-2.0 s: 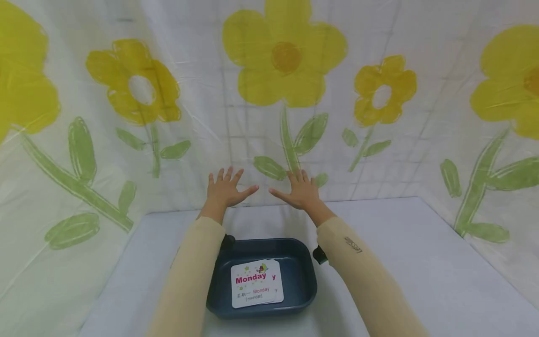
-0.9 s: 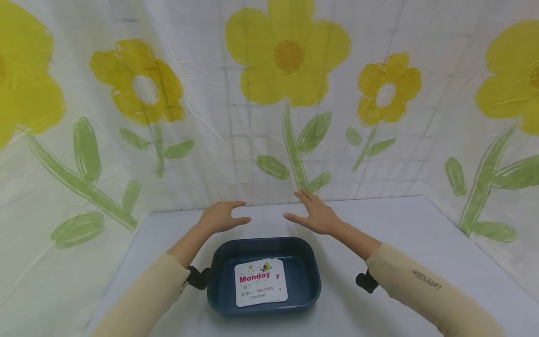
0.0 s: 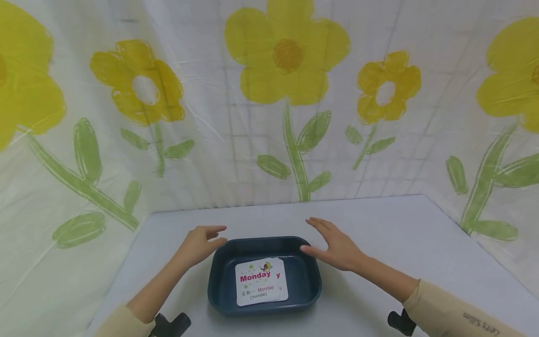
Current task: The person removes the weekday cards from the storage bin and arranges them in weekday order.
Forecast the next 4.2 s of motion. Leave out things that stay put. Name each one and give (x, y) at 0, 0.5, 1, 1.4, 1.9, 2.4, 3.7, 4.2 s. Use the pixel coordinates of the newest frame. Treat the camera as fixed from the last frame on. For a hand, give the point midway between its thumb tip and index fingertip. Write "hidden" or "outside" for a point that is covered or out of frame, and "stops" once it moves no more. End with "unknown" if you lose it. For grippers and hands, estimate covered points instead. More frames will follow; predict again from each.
white Monday card: (257, 282) (257, 282) (257, 282) (257, 282) (257, 282) (257, 283) (291, 258) (325, 242)
left hand: (222, 236) (213, 250) (212, 260) (212, 262) (212, 266) stops
right hand: (301, 235) (274, 259) (255, 268) (248, 280) (247, 287) (246, 288) (279, 265) (316, 249)

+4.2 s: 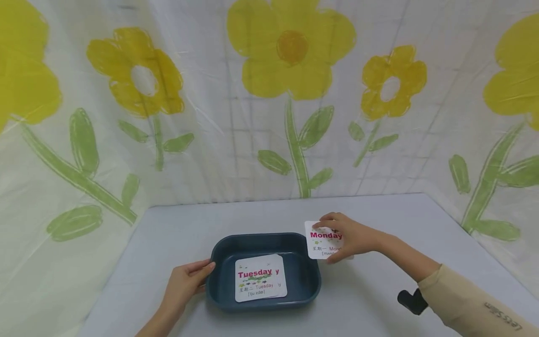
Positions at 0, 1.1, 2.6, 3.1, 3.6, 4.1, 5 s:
white Monday card: (326, 240) (323, 235) (320, 230) stops
right hand: (316, 247) (314, 240) (314, 237) (321, 241) (311, 235) (275, 248) (252, 283)

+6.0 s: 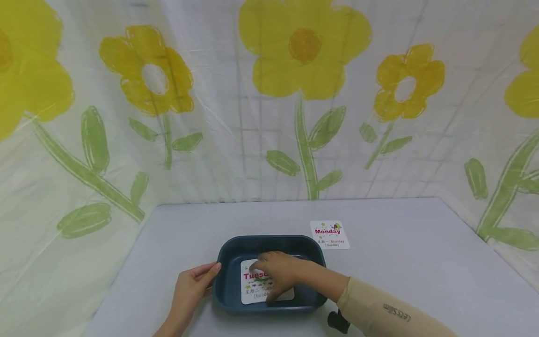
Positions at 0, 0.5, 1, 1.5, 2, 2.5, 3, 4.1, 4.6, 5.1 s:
white Tuesday card: (264, 281) (264, 279) (265, 273) (286, 265) (319, 253) (353, 253) (362, 250) (367, 234) stops
right hand: (253, 287) (255, 285) (257, 280) (280, 273) (315, 260) (348, 261) (356, 259) (359, 241) stops

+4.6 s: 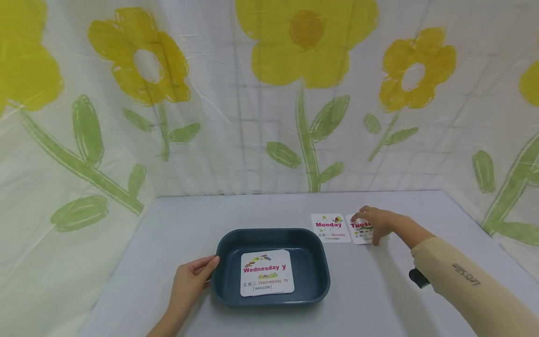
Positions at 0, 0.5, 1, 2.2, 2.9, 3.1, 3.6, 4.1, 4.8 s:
right hand: (359, 234) (358, 236) (362, 241) (329, 246) (282, 249) (271, 260) (258, 273) (256, 281) (257, 278)

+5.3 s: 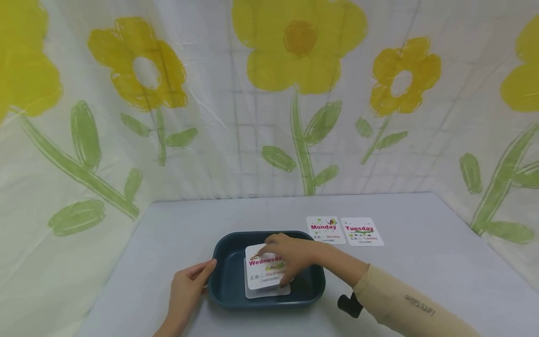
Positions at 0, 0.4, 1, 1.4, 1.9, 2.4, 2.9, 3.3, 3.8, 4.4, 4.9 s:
white Wednesday card: (269, 265) (289, 251) (333, 248) (360, 246) (372, 246) (394, 236) (398, 231) stops
right hand: (264, 272) (286, 259) (332, 255) (357, 254) (370, 253) (389, 243) (395, 238) (395, 234) (394, 233) (391, 235) (394, 253)

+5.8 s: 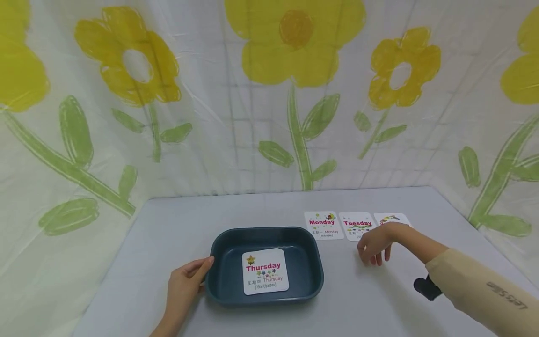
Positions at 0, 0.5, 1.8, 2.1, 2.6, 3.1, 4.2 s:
white Thursday card: (265, 271) (265, 271) (265, 271) (265, 271) (265, 272) (263, 268) (314, 252)
right hand: (362, 265) (330, 264) (261, 268) (257, 275) (254, 278) (252, 274) (308, 260)

